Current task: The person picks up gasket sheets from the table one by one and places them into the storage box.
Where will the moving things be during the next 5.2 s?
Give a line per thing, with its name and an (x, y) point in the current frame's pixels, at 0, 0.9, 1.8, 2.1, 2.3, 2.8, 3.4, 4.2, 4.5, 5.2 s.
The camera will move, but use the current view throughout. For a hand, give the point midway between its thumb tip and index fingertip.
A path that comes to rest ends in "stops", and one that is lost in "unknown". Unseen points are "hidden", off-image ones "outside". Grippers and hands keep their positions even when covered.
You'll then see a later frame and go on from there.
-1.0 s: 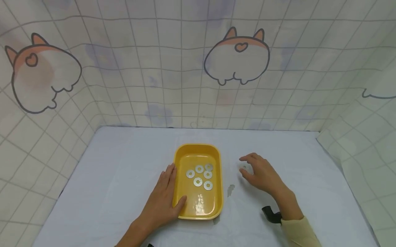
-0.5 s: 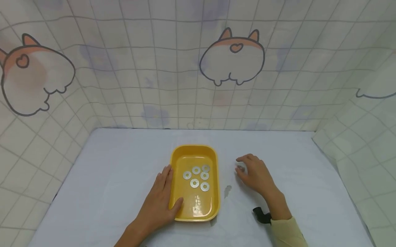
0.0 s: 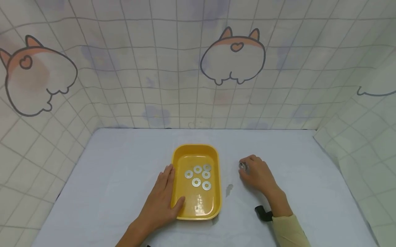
silver metal washer: (243, 166) (241, 167) (242, 168) (242, 168) (243, 169) (241, 171) (239, 172) (233, 174) (229, 174) (223, 175)
right hand: (239, 165) (240, 166) (241, 168) (241, 168) (242, 168) (238, 169) (236, 171) (231, 173) (227, 174) (220, 175)

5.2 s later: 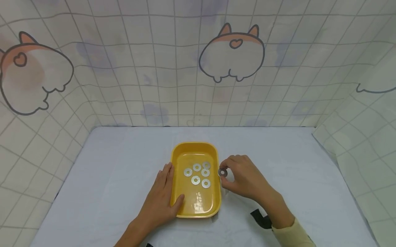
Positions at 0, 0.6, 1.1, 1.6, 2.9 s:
silver metal washer: (223, 173) (217, 175) (211, 173) (206, 174) (199, 194)
right hand: (220, 173) (216, 174) (209, 173) (205, 173) (197, 182)

